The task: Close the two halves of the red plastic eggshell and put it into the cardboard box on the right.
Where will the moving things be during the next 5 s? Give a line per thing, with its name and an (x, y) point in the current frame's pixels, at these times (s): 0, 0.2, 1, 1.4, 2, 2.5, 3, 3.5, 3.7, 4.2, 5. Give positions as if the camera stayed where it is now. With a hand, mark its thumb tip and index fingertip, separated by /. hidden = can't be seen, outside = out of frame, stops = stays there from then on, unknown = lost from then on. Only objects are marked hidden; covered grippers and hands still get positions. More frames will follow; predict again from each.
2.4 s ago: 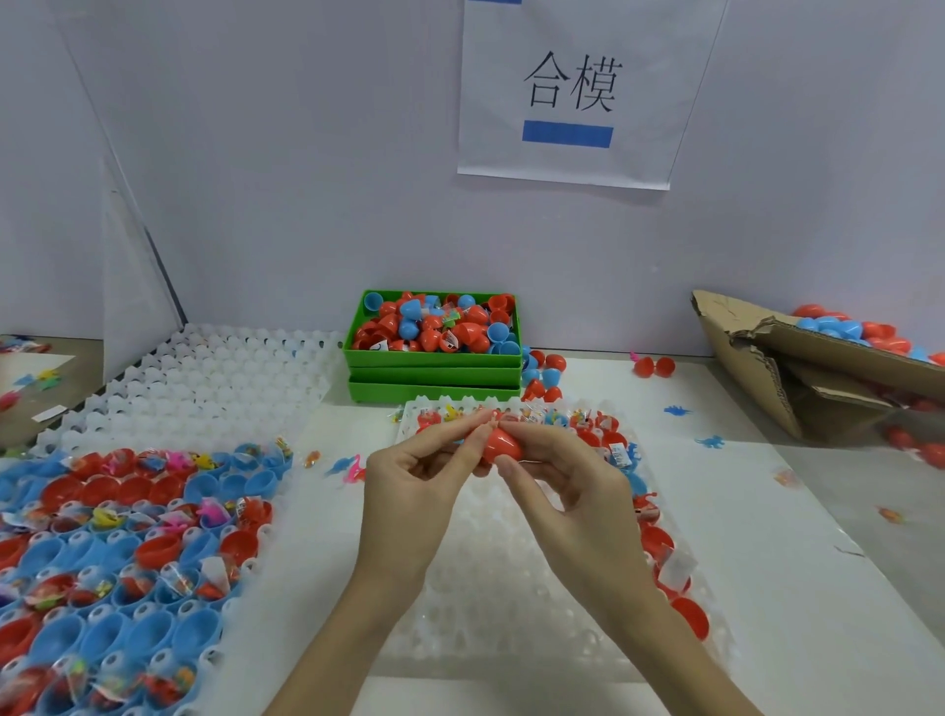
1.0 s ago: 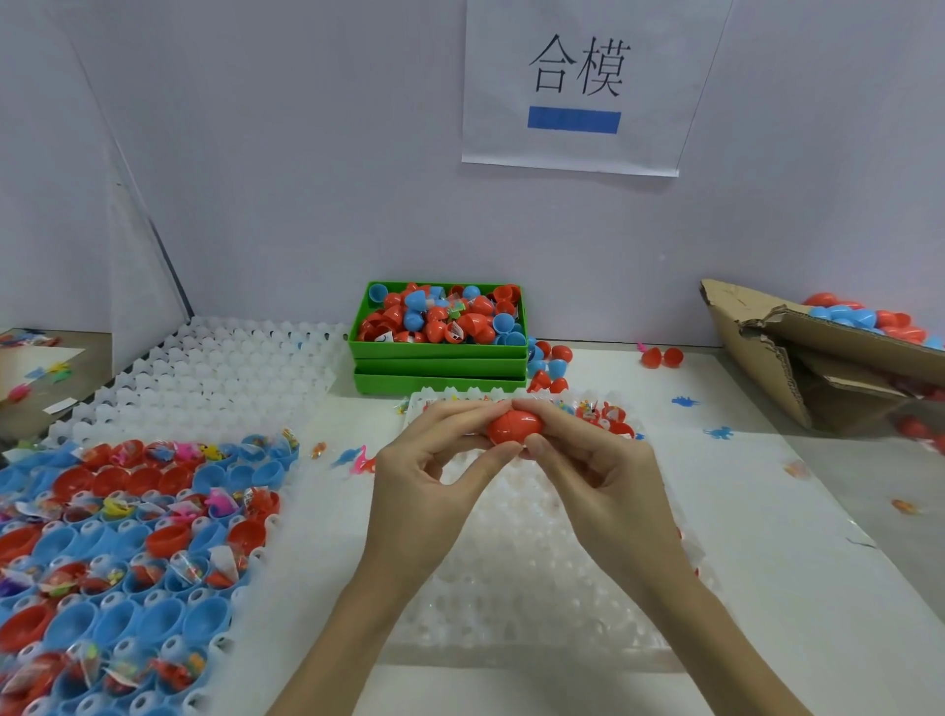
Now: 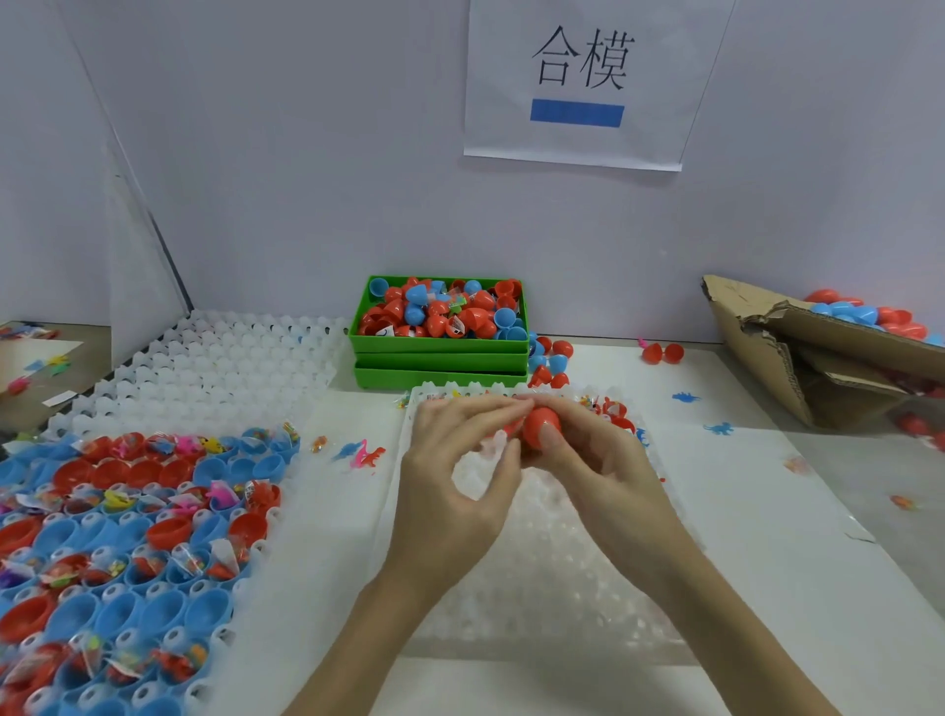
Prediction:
red plastic eggshell: (539, 428) (521, 435) (524, 436) (521, 424) (513, 427) (519, 417) (518, 420) (537, 428) (536, 420) (522, 437) (522, 436)
left hand: (522, 440)/(524, 399) (541, 445)/(534, 401) (537, 451)/(524, 398) (483, 405)/(500, 387) (498, 412)/(515, 404) (515, 428)/(509, 392) (519, 434)/(509, 396) (540, 436)/(528, 413) (518, 422)/(511, 388) (538, 449)/(524, 410) (491, 407)/(501, 387)
right hand: (538, 424)/(516, 401) (530, 445)/(486, 420) (533, 439)/(481, 425) (503, 452)/(519, 394) (524, 436)/(521, 388) (526, 435)/(529, 396) (493, 463)/(525, 393) (515, 448)/(541, 406) (526, 427)/(512, 399) (541, 420)/(472, 437) (494, 458)/(514, 409)

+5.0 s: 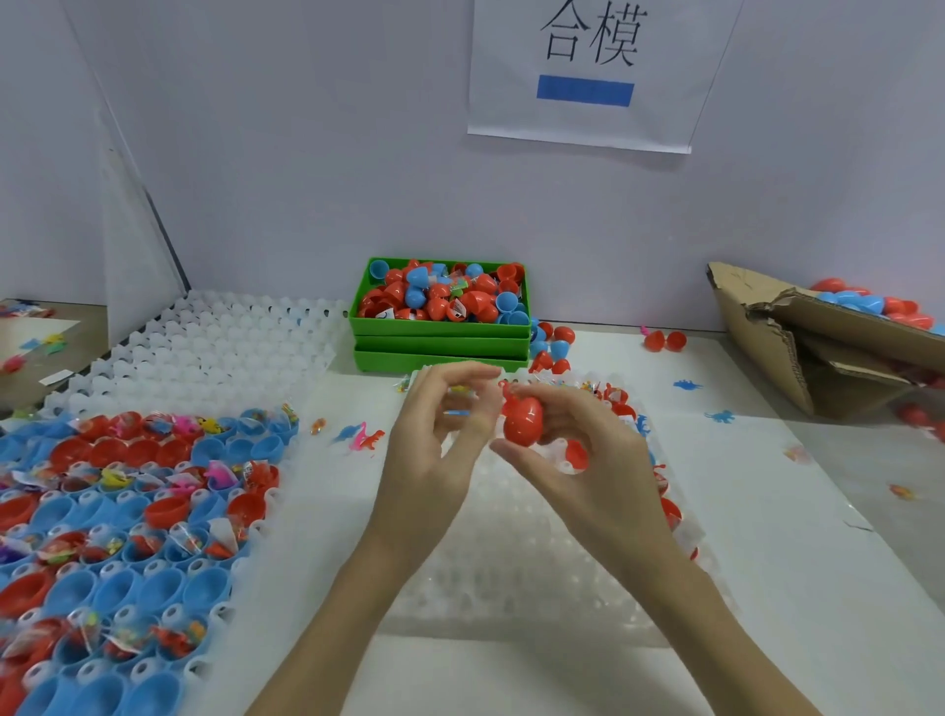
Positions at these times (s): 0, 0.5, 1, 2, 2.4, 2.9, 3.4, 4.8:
red plastic eggshell: (523, 419) (520, 420) (720, 257) hidden hidden hidden hidden hidden
red plastic eggshell: (576, 453) (576, 453) (576, 453) (576, 446) (521, 443) (524, 423) (523, 412) (517, 406)
left hand: (492, 390)/(503, 369) (509, 409)/(515, 412) (443, 381)/(481, 416) (484, 421)/(497, 437) (496, 403)/(502, 393) (508, 424)/(501, 404) (506, 420)/(511, 409) (529, 433)/(514, 379)
right hand: (495, 441)/(516, 392) (516, 437)/(530, 391) (722, 258)/(697, 265) (573, 451)/(566, 445) (542, 461)/(526, 456) (536, 419)/(535, 409) (539, 399)/(523, 396) (546, 395)/(523, 391)

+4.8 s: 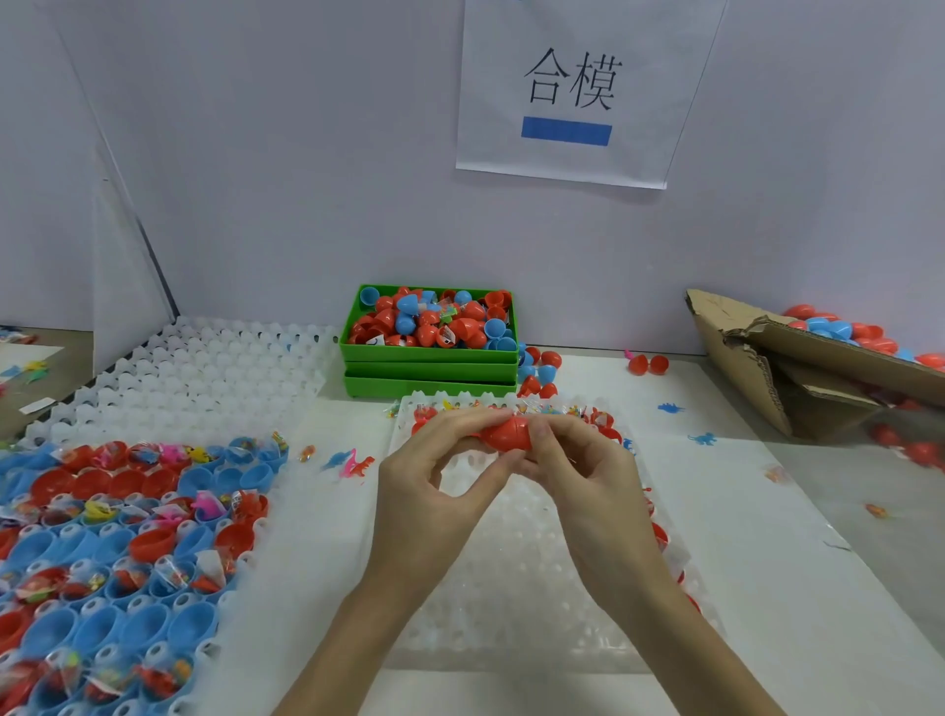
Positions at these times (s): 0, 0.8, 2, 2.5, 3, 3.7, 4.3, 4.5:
left hand: (518, 460)/(503, 407) (512, 459)/(499, 398) (502, 428)/(504, 404) (484, 430)/(479, 391) (496, 436)/(488, 394) (520, 445)/(505, 375) (509, 449)/(513, 409) (516, 451)/(513, 408)
right hand: (535, 422)/(512, 419) (515, 428)/(485, 431) (500, 455)/(535, 402) (518, 434)/(513, 401) (522, 430)/(523, 405) (517, 435)/(474, 416) (513, 445)/(465, 439) (510, 436)/(459, 433)

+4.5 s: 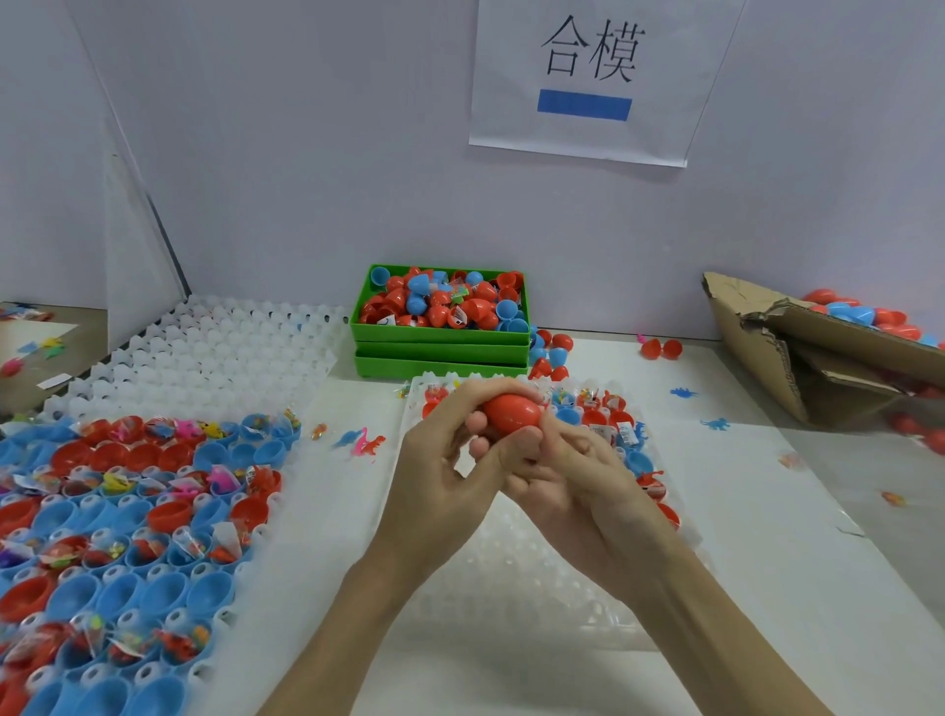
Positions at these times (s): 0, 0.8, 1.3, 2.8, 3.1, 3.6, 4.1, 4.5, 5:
red plastic eggshell: (512, 415) (511, 410) (522, 404) (512, 409) (514, 414) (512, 410) (511, 417) (513, 410) (520, 381)
left hand: (532, 429)/(528, 386) (507, 411)/(514, 376) (510, 421)/(515, 376) (526, 422)/(526, 373) (531, 433)/(530, 382) (536, 431)/(515, 378) (531, 428)/(509, 389) (530, 427)/(520, 380) (442, 408)/(458, 395)
right hand: (526, 414)/(474, 411) (543, 403)/(512, 393) (537, 407)/(530, 382) (530, 412)/(481, 403) (530, 419)/(490, 406) (532, 399)/(476, 409) (532, 405)/(480, 423) (530, 406)/(487, 413) (520, 379)/(517, 360)

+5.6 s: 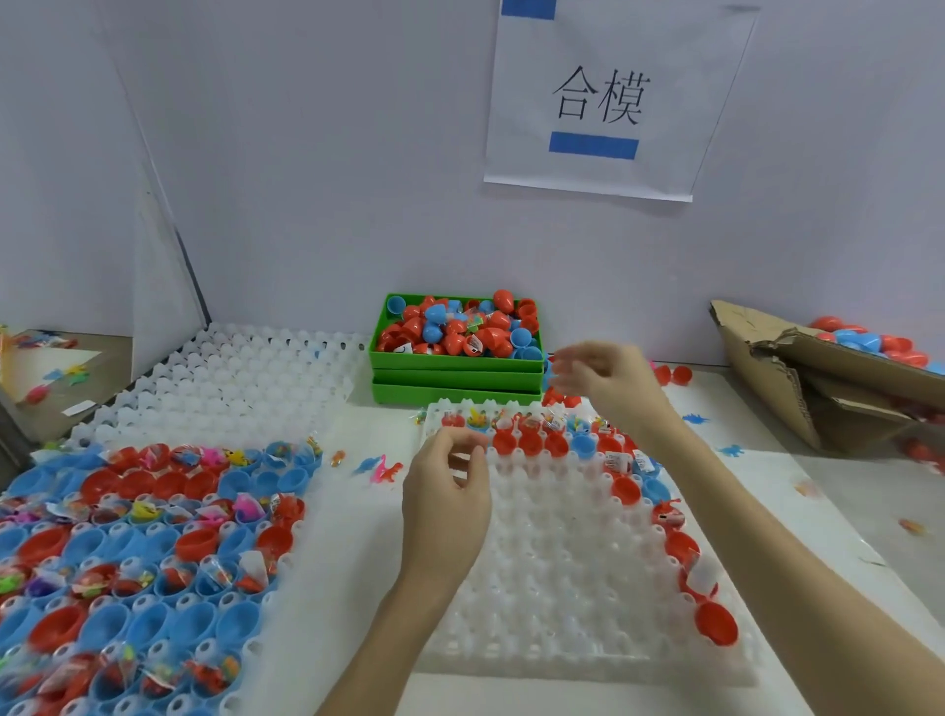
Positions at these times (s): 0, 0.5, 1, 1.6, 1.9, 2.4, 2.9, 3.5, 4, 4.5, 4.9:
red plastic eggshell: (503, 300) (503, 300) (503, 300) (535, 285) hidden hidden hidden hidden hidden hidden hidden
red plastic eggshell: (623, 483) (623, 483) (623, 483) (623, 483) (623, 483) (623, 483) (610, 486) (550, 455) (548, 438) (555, 451) (553, 447)
left hand: (475, 447)/(489, 439) (486, 464)/(487, 456) (489, 466)/(475, 448) (492, 468)/(481, 453) (489, 473)/(482, 459) (486, 469)/(473, 448) (480, 461)/(473, 437) (563, 474)/(544, 475) (541, 448)/(535, 409) (558, 470)/(560, 424) (549, 459)/(548, 413)
right hand: (582, 368)/(558, 359) (609, 442)/(572, 443) (551, 333)/(531, 315) (538, 292)/(532, 265) (739, 299)/(735, 291) (609, 410)/(593, 407) (580, 466)/(557, 463) (572, 450)/(556, 426) (569, 458)/(556, 412) (561, 467)/(555, 412) (568, 457)/(559, 423)

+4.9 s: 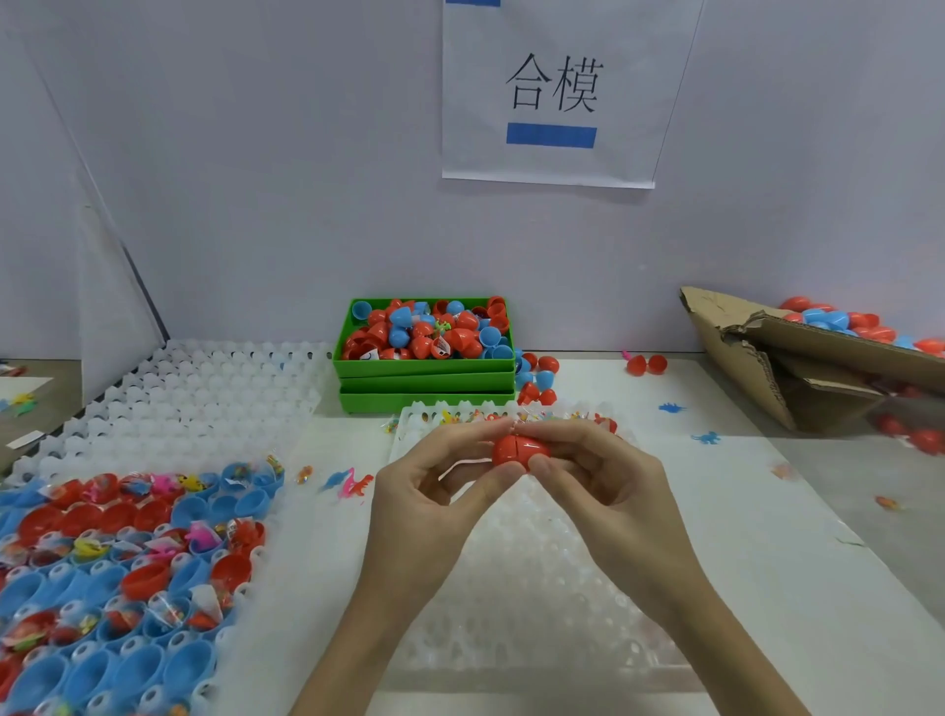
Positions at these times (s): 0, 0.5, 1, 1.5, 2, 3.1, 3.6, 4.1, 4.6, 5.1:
red plastic eggshell: (518, 452) (517, 455) (523, 450) (517, 455) (515, 454) (521, 451) (509, 448) (503, 448) (506, 443) (499, 450)
left hand: (513, 465)/(509, 417) (518, 469)/(509, 426) (508, 452)/(503, 422) (501, 451)/(502, 430) (498, 450)/(498, 428) (507, 453)/(514, 446) (518, 462)/(506, 435) (497, 457)/(497, 416) (492, 449)/(501, 409) (471, 429)/(495, 408)
right hand: (533, 461)/(522, 426) (537, 457)/(531, 425) (538, 450)/(536, 420) (534, 457)/(532, 430) (530, 459)/(532, 429) (508, 483)/(540, 419) (507, 484)/(516, 414) (527, 464)/(513, 428) (524, 466)/(523, 419) (501, 483)/(519, 430)

